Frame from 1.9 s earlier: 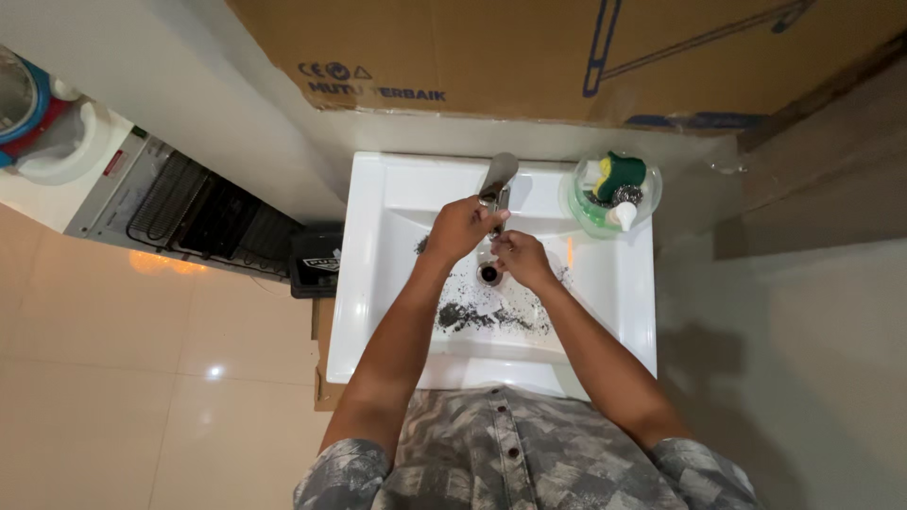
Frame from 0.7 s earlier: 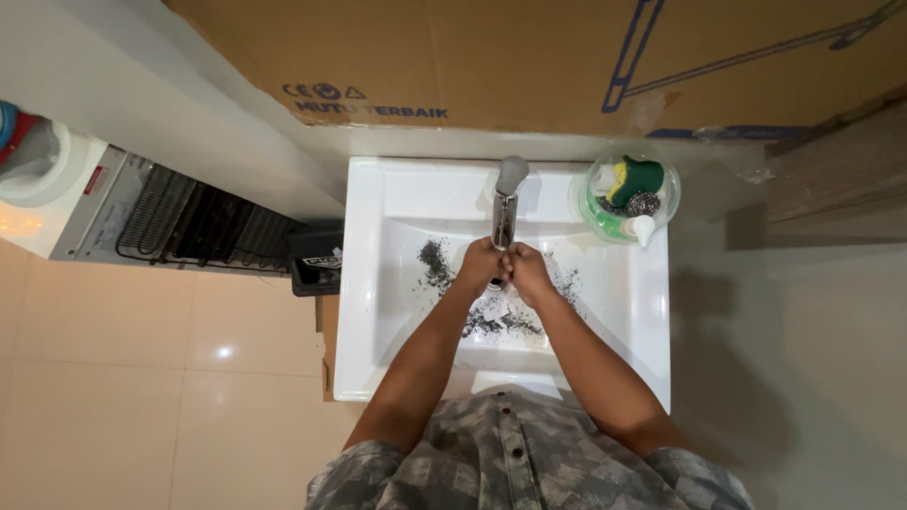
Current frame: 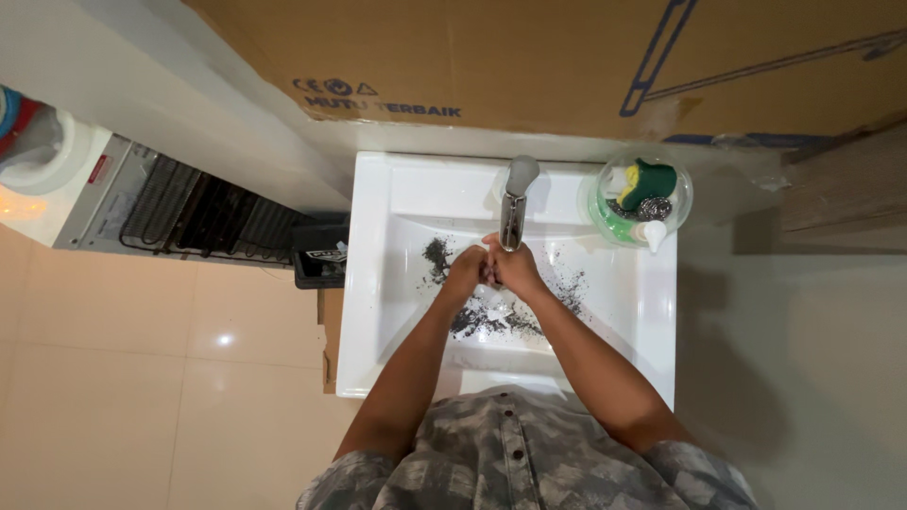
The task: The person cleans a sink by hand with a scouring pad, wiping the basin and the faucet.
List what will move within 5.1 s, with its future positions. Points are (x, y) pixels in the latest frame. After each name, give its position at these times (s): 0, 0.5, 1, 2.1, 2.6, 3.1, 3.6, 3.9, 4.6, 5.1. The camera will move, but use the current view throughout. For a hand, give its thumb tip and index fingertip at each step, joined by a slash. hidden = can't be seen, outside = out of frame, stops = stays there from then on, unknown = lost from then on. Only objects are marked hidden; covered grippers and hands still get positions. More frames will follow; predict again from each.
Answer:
small white wipe: (490, 290) (505, 276) (498, 286) (471, 323) (468, 299) (476, 304) (514, 329) (530, 316) (587, 288) (620, 230)
left hand: (482, 249)/(489, 261) (509, 248)/(516, 248) (507, 200)/(510, 226) (469, 315)/(474, 320) (477, 304)/(473, 298) (472, 314)/(473, 294) (518, 319)/(511, 314) (527, 323)/(526, 298) (589, 298)/(587, 274) (636, 232)/(637, 205)
right hand: (493, 244)/(486, 248) (525, 247)/(518, 264) (496, 249)/(492, 251) (467, 334)/(478, 340) (587, 310)/(582, 302) (569, 321)/(570, 322) (534, 316)/(537, 312) (542, 324)/(539, 304) (630, 281)/(633, 275) (678, 197)/(688, 180)

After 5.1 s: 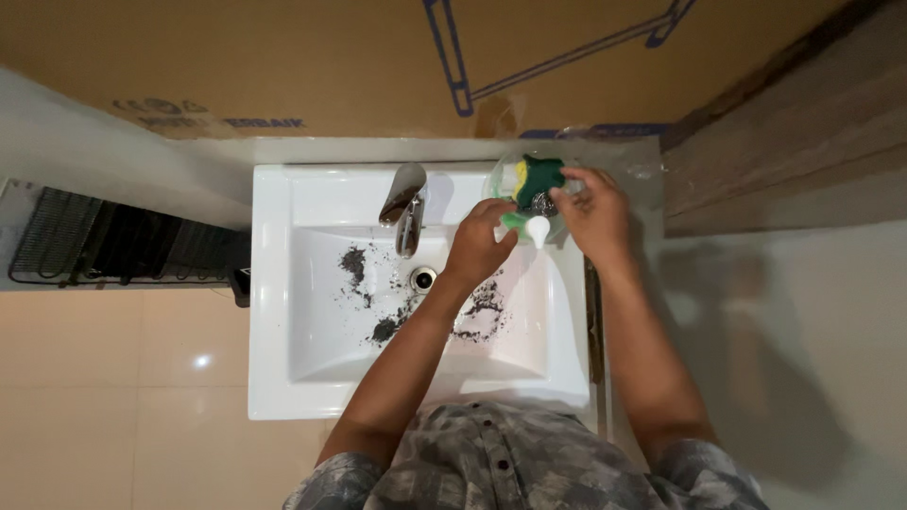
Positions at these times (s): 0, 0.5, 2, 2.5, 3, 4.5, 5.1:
gray scouring pad: hidden hidden (506, 201) (491, 245) (468, 288) (422, 261) (437, 271)
left hand: (517, 232)/(515, 204) (512, 205)/(512, 210) (487, 199)/(491, 200) (470, 241)/(469, 240) (449, 294)/(453, 283) (401, 212)/(407, 221) (405, 232)/(408, 241)
right hand: (553, 192)/(561, 174) (546, 182)/(559, 171) (531, 201)/(549, 181) (561, 223)/(574, 203) (467, 293)/(461, 284) (425, 251)/(421, 242) (439, 248)/(442, 264)

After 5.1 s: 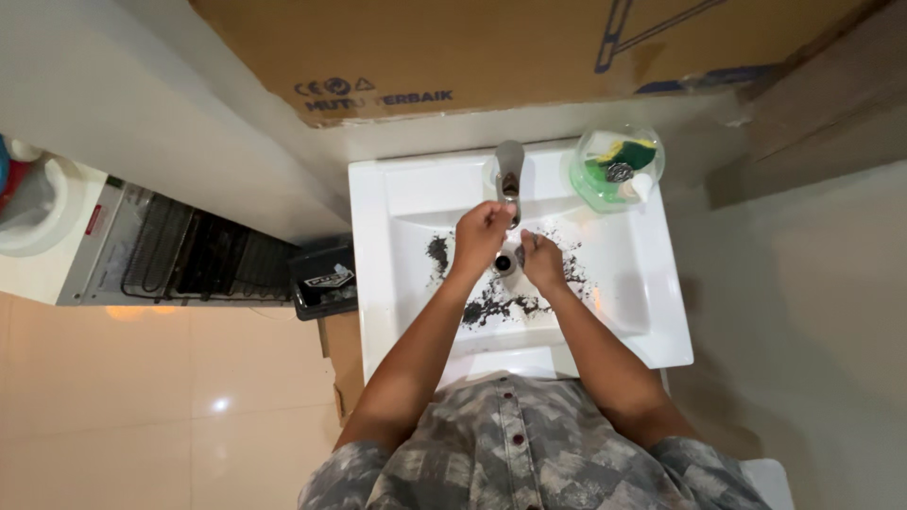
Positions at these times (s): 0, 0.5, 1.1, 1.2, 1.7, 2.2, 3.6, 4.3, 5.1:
gray scouring pad: (522, 255) (583, 257) (631, 224) (633, 222) (633, 218) (631, 218) (630, 225) (590, 286) (564, 330)
left hand: (514, 208)/(514, 218) (569, 234)/(570, 230) (634, 195)/(624, 190) (634, 194)/(624, 189) (636, 190)/(626, 182) (631, 190)/(624, 183) (625, 194)/(611, 183) (559, 294)/(557, 287) (521, 341)/(520, 333)
right hand: (524, 232)/(525, 248) (580, 256)/(586, 241) (649, 212)/(631, 209) (649, 208)/(630, 206) (648, 200)/(632, 201) (645, 201)/(629, 202) (643, 216)/(630, 209) (591, 278)/(584, 276) (564, 329)/(558, 315)

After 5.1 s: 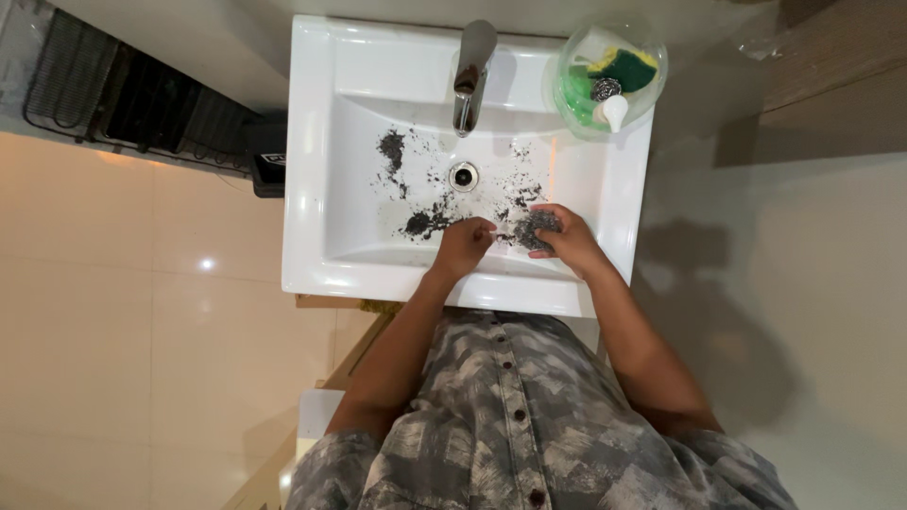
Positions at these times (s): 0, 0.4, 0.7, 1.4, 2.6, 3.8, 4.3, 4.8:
gray scouring pad: (537, 231) (506, 229) (497, 199) (492, 145) (538, 187) hidden (550, 193) (533, 202)
small white wipe: (493, 234) hidden hidden hidden hidden (479, 236) (470, 229) (470, 232)
chrome faucet lever: (472, 61) (472, 61) (472, 61) (507, 49) (450, 71) stops
left hand: (490, 237)/(491, 229) (484, 228)/(486, 215) (464, 180)/(464, 177) (508, 68)/(502, 87) (476, 160)/(472, 171) (484, 237)/(483, 229) (476, 233)/(474, 226) (475, 233)/(473, 228)
right hand: (537, 229)/(535, 216) (521, 208)/(503, 217) (508, 190)/(494, 182) (498, 120)/(485, 121) (537, 193)/(533, 181) (560, 207)/(556, 197) (555, 203)/(551, 199) (538, 211)/(533, 207)

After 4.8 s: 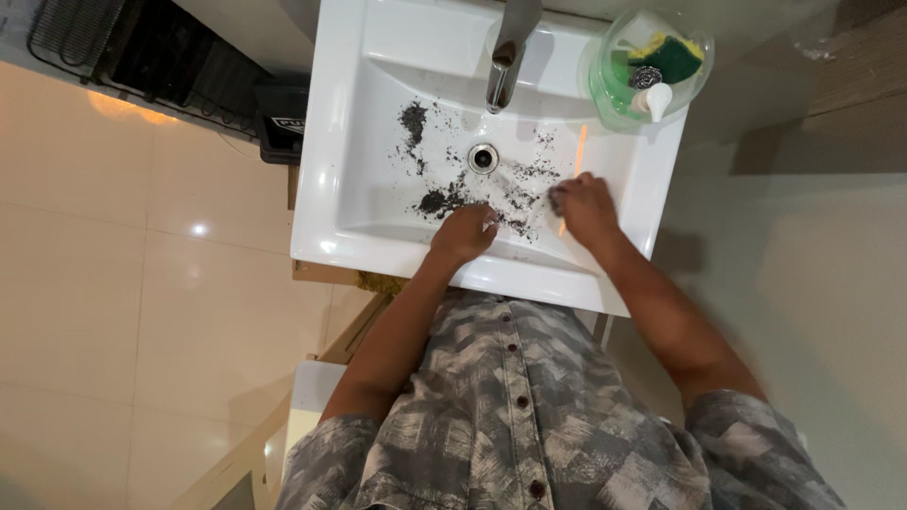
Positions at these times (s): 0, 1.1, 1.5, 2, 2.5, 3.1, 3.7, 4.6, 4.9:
gray scouring pad: (557, 198) (542, 234) (565, 203) (541, 200) (507, 213) (521, 206) (549, 189) (527, 163) (555, 170)
small white wipe: (489, 224) (498, 226) (498, 223) (456, 215) (457, 215) (460, 213) (471, 216) (476, 184) (477, 168)
left hand: (494, 226)/(492, 220) (504, 230)/(504, 221) (502, 230)/(505, 219) (457, 222)/(458, 211) (461, 219)/(460, 207) (464, 217)/(464, 206) (476, 223)/(475, 211) (483, 189)/(484, 179) (488, 171)/(488, 164)
right hand: (561, 208)/(556, 204) (549, 237)/(541, 228) (568, 211)/(562, 204) (551, 211)/(537, 200) (521, 226)/(506, 210) (532, 217)/(518, 206) (556, 196)/(547, 197) (527, 157)/(533, 161) (552, 171)/(557, 169)

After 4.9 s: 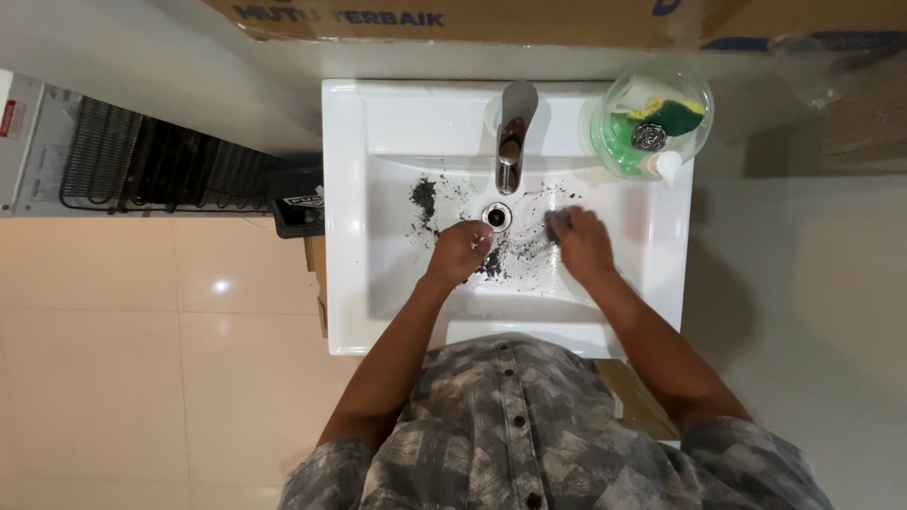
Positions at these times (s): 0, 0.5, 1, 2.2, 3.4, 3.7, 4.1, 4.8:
gray scouring pad: (556, 225) (527, 219) (541, 252) (516, 227) (515, 214) (508, 212) (508, 211) (565, 262)
small white wipe: (479, 238) (483, 223) (471, 258) (478, 222) (493, 157) (483, 187) (470, 227) (453, 276)
left hand: (490, 240)/(489, 232) (497, 224)/(498, 213) (478, 261)/(480, 251) (496, 218)/(494, 208) (535, 145)/(519, 148) (532, 138)/(517, 149) (529, 159)/(517, 168) (465, 281)/(461, 272)
right hand: (553, 227)/(558, 223) (533, 229)/(525, 218) (546, 264)/(539, 249) (526, 225)/(516, 216) (507, 197)/(513, 200) (504, 195)/(506, 187) (503, 185)/(507, 187) (576, 280)/(559, 266)

